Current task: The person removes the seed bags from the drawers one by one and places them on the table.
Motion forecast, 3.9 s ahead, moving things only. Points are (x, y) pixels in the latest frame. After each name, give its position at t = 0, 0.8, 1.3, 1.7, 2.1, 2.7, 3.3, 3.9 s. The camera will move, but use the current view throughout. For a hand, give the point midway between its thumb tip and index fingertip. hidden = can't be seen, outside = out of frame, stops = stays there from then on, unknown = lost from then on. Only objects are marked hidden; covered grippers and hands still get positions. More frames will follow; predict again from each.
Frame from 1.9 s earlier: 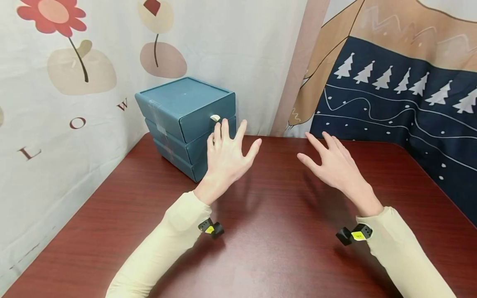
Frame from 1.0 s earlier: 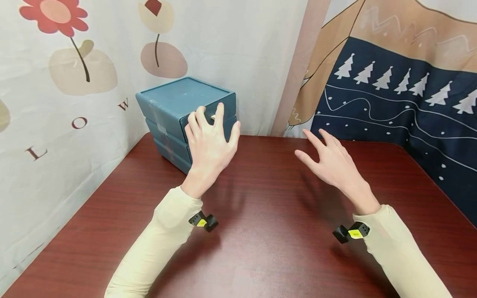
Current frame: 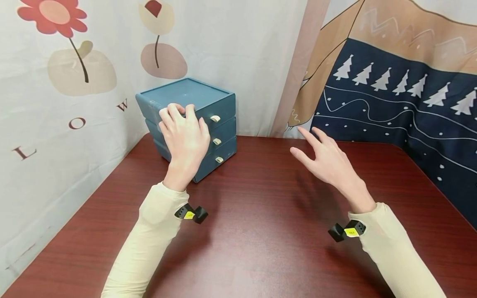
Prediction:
blue three-drawer cabinet: (188, 127) (188, 127) (190, 127) (198, 129) (200, 130) (209, 132) (222, 133) (233, 134)
blue drawer with cream pull tab: (209, 119) (209, 119) (210, 120) (213, 123) (215, 124) (223, 127) (234, 130) (243, 131)
left hand: (189, 112) (179, 118) (178, 118) (178, 120) (179, 121) (187, 123) (198, 125) (204, 124)
right hand: (291, 139) (280, 130) (276, 120) (271, 116) (265, 114) (258, 114) (253, 111) (264, 113)

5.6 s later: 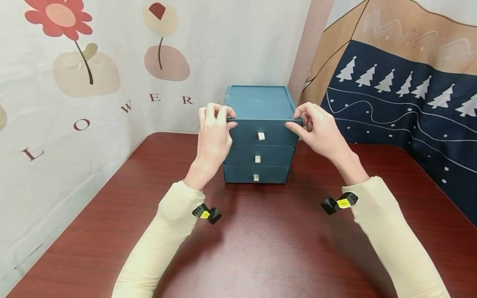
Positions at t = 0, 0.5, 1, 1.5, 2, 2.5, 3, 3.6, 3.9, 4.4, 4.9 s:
blue three-drawer cabinet: (259, 134) (267, 133) (273, 131) (278, 130) (281, 129) stops
blue drawer with cream pull tab: (261, 132) (268, 132) (275, 131) (279, 128) (282, 127) stops
left hand: (227, 119) (233, 117) (240, 116) (245, 114) (249, 113) (251, 111) (252, 111) (251, 110) (250, 111) (251, 117) (262, 126)
right hand: (286, 121) (293, 121) (301, 119) (305, 117) (308, 115) (311, 114) (311, 113) (310, 110) (310, 110) (311, 104) (312, 101)

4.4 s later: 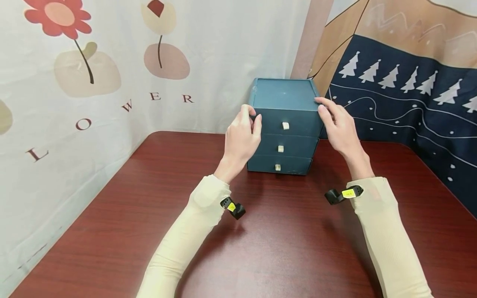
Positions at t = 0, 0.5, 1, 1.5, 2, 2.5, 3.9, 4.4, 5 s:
blue drawer with cream pull tab: (285, 123) (285, 123) (285, 123) (285, 123) (286, 123) (286, 123) (288, 128) (288, 130) (289, 133)
left hand: (251, 115) (262, 124) (276, 130) (281, 131) (282, 130) (282, 129) (282, 140) (282, 145) (282, 150)

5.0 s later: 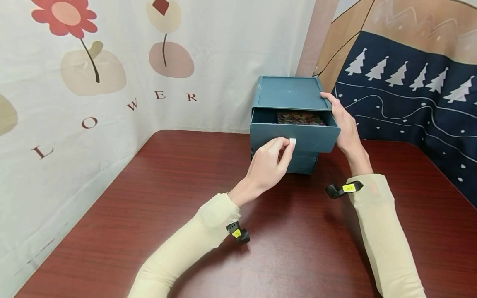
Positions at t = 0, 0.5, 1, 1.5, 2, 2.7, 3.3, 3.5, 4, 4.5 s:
blue drawer with cream pull tab: (294, 132) (294, 134) (294, 136) (296, 138) (296, 140) (295, 142) (296, 142) (296, 143) stops
left hand: (287, 149) (287, 153) (287, 157) (288, 162) (288, 165) (289, 168) (289, 170) (289, 171) (287, 174) (286, 178)

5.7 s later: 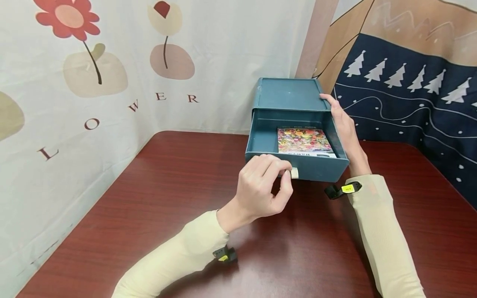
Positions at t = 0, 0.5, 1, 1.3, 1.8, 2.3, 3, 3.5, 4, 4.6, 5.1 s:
left hand: (281, 171) (279, 148) (279, 132) (278, 130) (279, 126) (279, 123) (280, 132) (279, 141) (283, 146) (286, 144) (287, 143)

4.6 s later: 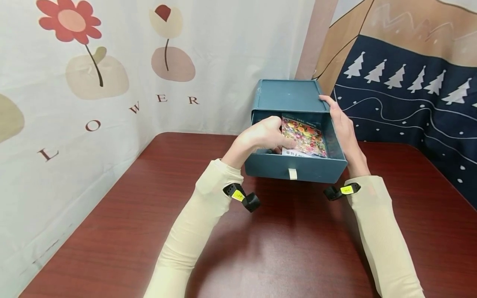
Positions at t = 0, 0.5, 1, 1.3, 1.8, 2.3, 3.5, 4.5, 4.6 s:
colorful flower seed packet: (303, 138) (304, 137) (302, 136) (303, 136) (305, 132) (302, 134) (297, 138) (287, 126) (284, 123)
left hand: (285, 145) (286, 144) (283, 132) (282, 129) (281, 123) (279, 124) (272, 128) (257, 117) (253, 116)

